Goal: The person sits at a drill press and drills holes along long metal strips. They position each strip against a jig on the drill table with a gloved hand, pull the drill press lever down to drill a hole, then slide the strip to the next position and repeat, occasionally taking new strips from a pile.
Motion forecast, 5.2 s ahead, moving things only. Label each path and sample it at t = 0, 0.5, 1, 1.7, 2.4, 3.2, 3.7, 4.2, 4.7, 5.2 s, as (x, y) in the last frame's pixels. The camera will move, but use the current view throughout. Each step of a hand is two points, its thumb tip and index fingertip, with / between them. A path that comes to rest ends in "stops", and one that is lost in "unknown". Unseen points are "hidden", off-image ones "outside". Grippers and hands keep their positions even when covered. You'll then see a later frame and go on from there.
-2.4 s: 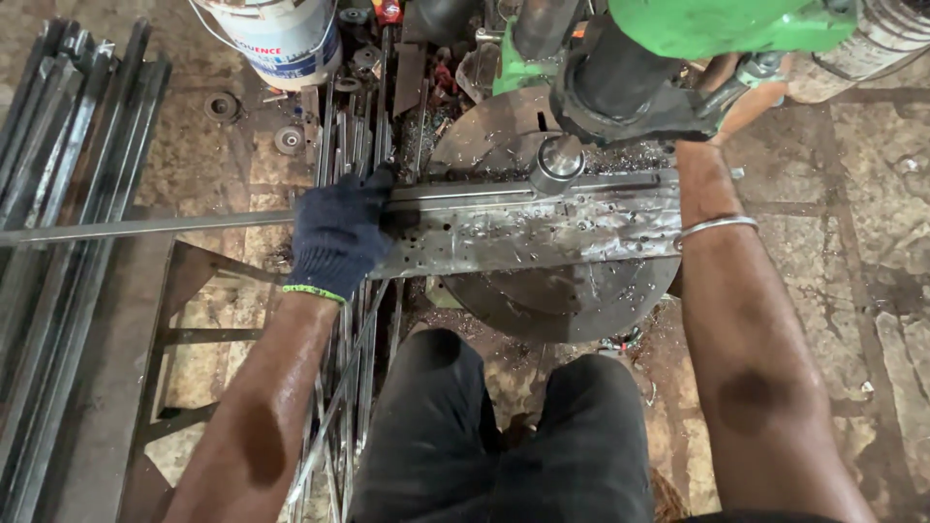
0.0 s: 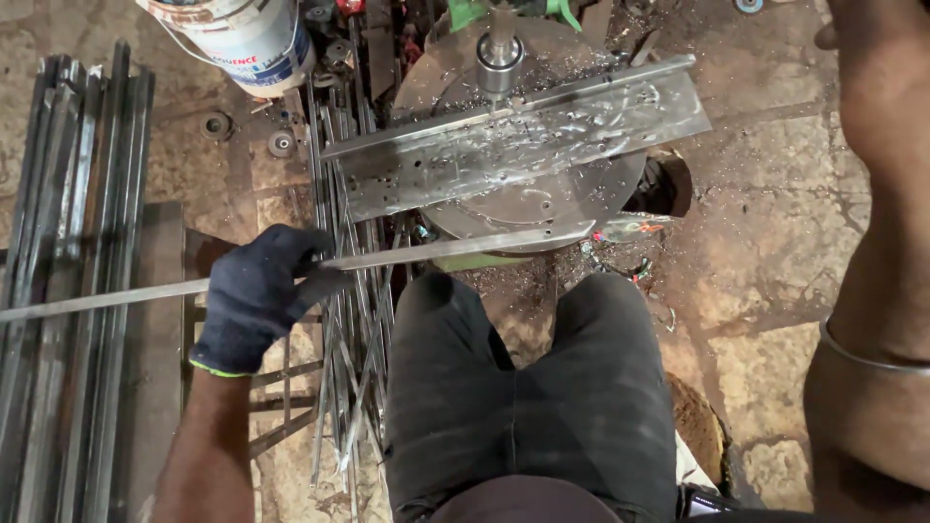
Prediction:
long square metal strip: (331, 264) (342, 259) (340, 261) (340, 256) (334, 294) (303, 263) (244, 254) (226, 261) stops
drill press lever with black grip: hidden hidden outside outside outside (929, 3) outside outside outside (853, 49)
left hand: (346, 276)/(324, 249) (320, 264)/(337, 247) (327, 263)/(338, 250) (341, 267)/(338, 254) (358, 305)/(323, 290) (366, 253)/(336, 247) (366, 207)/(327, 178) (345, 219)/(320, 217) (346, 219)/(328, 230) (347, 216)/(331, 231)

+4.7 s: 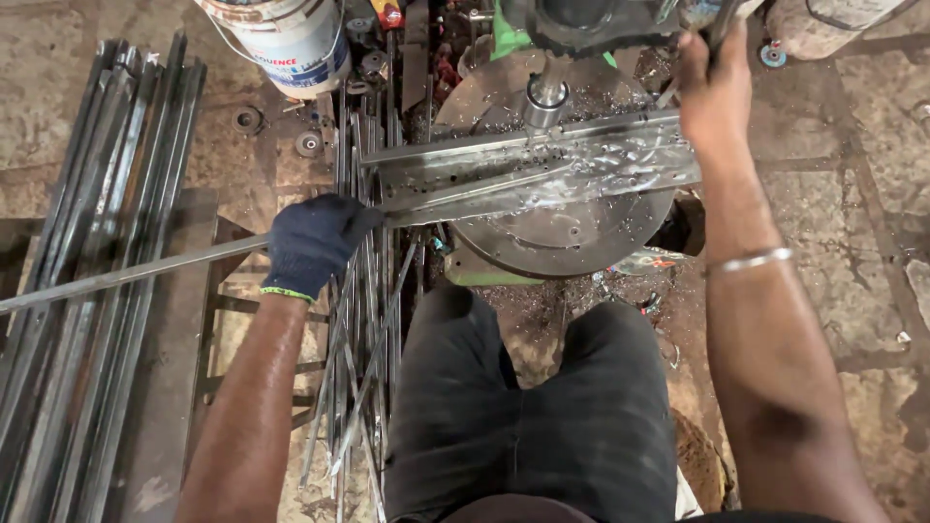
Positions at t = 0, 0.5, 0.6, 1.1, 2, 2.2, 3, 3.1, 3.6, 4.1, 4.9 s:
drill press lever with black grip: (722, 26) (873, 93) (864, 95) (907, 77) (911, 52) (905, 60) (929, 38) (921, 44) (857, 96) (710, 15) (881, 30)
right hand: (692, 37)/(705, 30) (675, 5)/outside (676, 2)/outside outside outside outside (667, 8)/outside (668, 6)/outside (673, 10)/(690, 1) (676, 29)/(699, 14) (882, 87)/(897, 40)

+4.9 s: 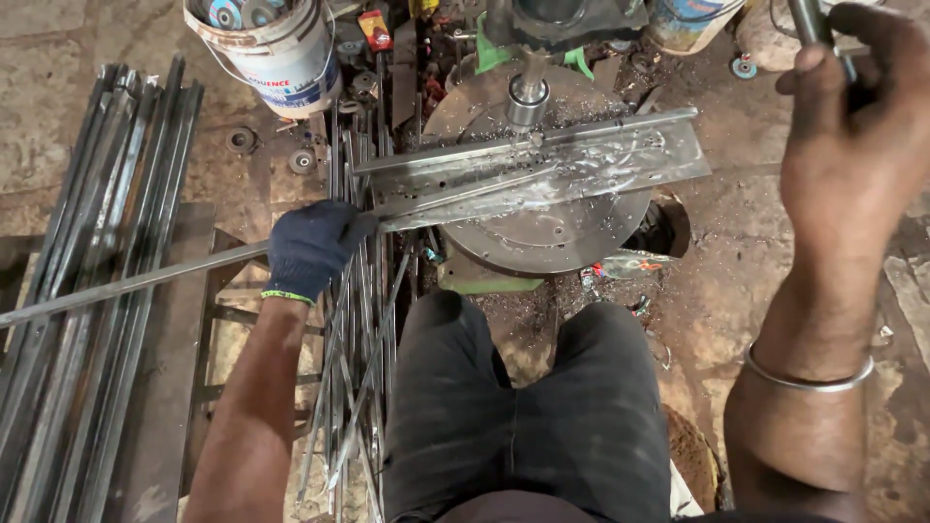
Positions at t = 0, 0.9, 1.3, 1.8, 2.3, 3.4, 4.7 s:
long square metal strip: (262, 250) (319, 211) (338, 189) (324, 199) (333, 191) (356, 192) (277, 205)
drill press lever with black grip: (817, 36) (762, 70) (754, 82) (782, 70) (817, 49) (807, 60) (816, 51)
left hand: (376, 220)/(355, 230) (375, 206)/(346, 169) (377, 195)/(353, 169) (369, 193)/(350, 189) (369, 190)/(349, 183) (380, 190)/(358, 183) (385, 186)/(359, 191)
right hand: (822, 87)/(831, 45) (752, 97)/(760, 74) (749, 102)/(760, 74) (774, 84)/(780, 77) (817, 79)/(825, 35) (793, 82)/(821, 43) (797, 118)/(799, 136)

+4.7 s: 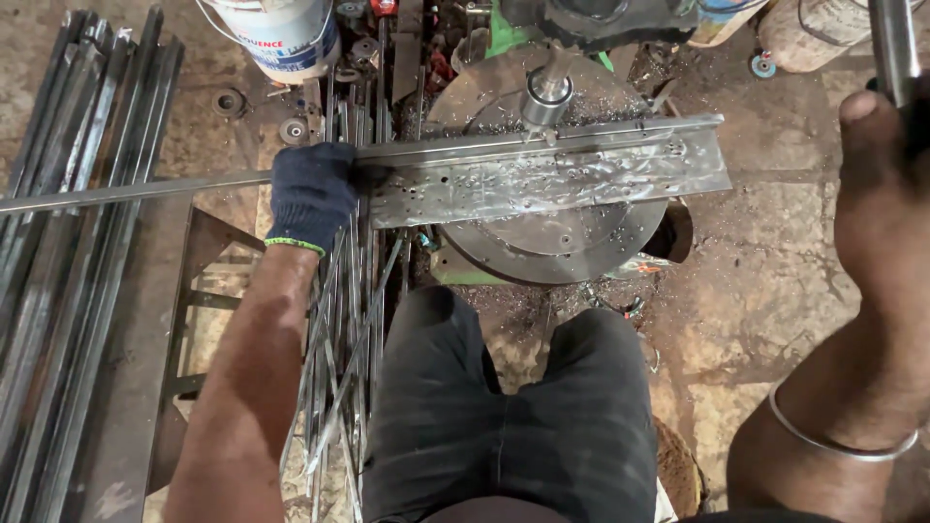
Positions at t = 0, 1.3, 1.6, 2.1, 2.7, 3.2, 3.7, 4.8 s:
drill press lever with black grip: (898, 65) (896, 73) (830, 89) (828, 94) (811, 82) (742, 32) (721, 16) (801, 90)
left hand: (387, 165)/(357, 168) (388, 177)/(361, 171) (393, 176)/(355, 176) (391, 180)/(349, 186) (390, 181)/(359, 180) (364, 188)/(361, 168) (371, 184)/(361, 169) (357, 177)/(354, 165)
right hand: (863, 139)/(859, 159) (855, 154)/(848, 178) (790, 161)/(809, 158) (784, 164)/(801, 161) (771, 145)/(787, 148) (699, 35)/(709, 39) outside (745, 136)/(781, 121)

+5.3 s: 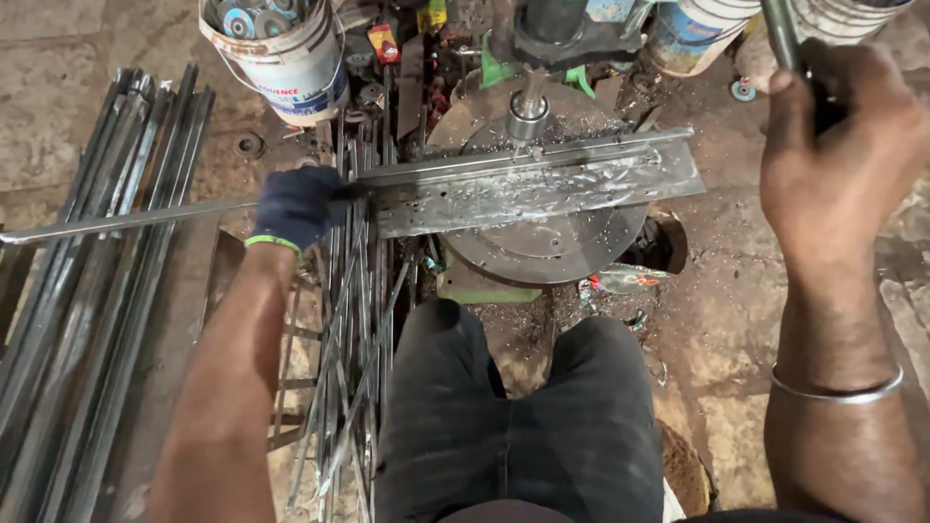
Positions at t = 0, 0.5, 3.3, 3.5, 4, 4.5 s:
long square metal strip: (327, 190) (328, 265) (343, 320) (341, 319) (164, 397) (151, 430)
drill press lever with black grip: (788, 51) (800, 59) hidden (824, 94) hidden hidden
left hand: (360, 193)/(334, 195) (344, 267)/(316, 269) (326, 333)/(341, 328) (321, 339)/(330, 328) (163, 423)/(141, 424) (171, 356)/(155, 366)
right hand: (799, 92)/(809, 65) (815, 112)/(814, 90) (823, 135)/(791, 146) (847, 130)/(806, 117) unknown

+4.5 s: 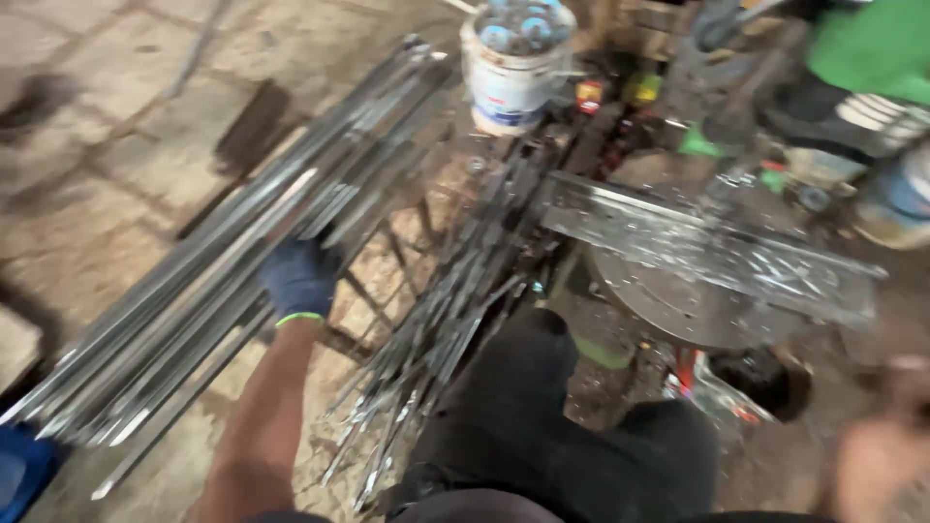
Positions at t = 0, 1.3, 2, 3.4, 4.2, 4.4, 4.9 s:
long square metal strip: (283, 298) (359, 198) stops
round drill table with metal jig plate: (705, 254) (667, 263) (660, 254) (676, 244) (682, 235) stops
left hand: (334, 250)/(318, 252) (539, 235)/(548, 232) (597, 308)/(603, 293) (602, 293)/(620, 290) (578, 220)/(574, 226) (579, 215)/(567, 220) (579, 222)/(561, 220)
right hand: (874, 387)/(879, 382) (764, 349)/(745, 339) (760, 331)/(734, 332) (769, 324)/(751, 317) (811, 269)/(770, 283) (805, 266)/(766, 281) (800, 266)/(762, 273)

